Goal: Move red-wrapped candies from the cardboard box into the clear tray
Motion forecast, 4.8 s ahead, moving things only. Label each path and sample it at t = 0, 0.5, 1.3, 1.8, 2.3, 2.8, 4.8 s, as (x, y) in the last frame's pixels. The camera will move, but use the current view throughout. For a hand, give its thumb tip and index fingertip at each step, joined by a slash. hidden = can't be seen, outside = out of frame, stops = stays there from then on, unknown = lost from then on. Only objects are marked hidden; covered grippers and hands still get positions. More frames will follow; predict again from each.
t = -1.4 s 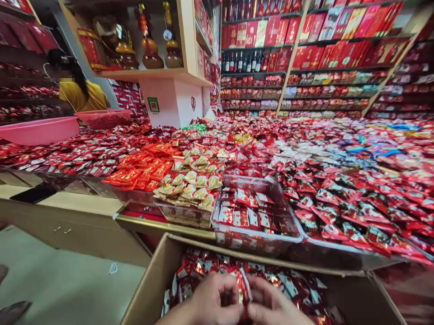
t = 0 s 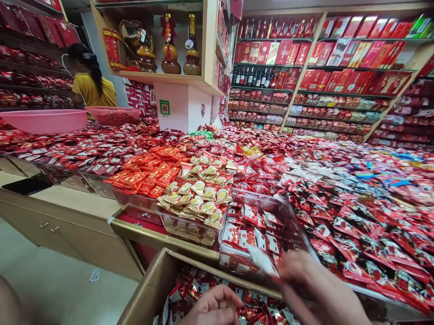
left hand: (231, 318)/(241, 311) (187, 263)/(196, 253) (192, 267)/(198, 267) (190, 268)/(199, 262) (196, 274)/(203, 267) (190, 267)/(200, 256) outside

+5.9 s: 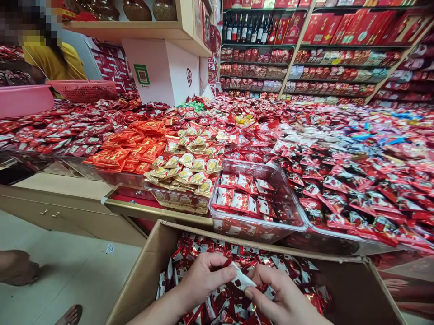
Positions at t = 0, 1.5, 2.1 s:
red and white wrapped candy: (241, 278) (268, 253) (255, 188)
left hand: (237, 270)/(239, 280) (222, 252)/(227, 274) (234, 279)/(233, 290)
right hand: (249, 286)/(260, 298) (274, 252)/(266, 242) (267, 202)/(262, 202)

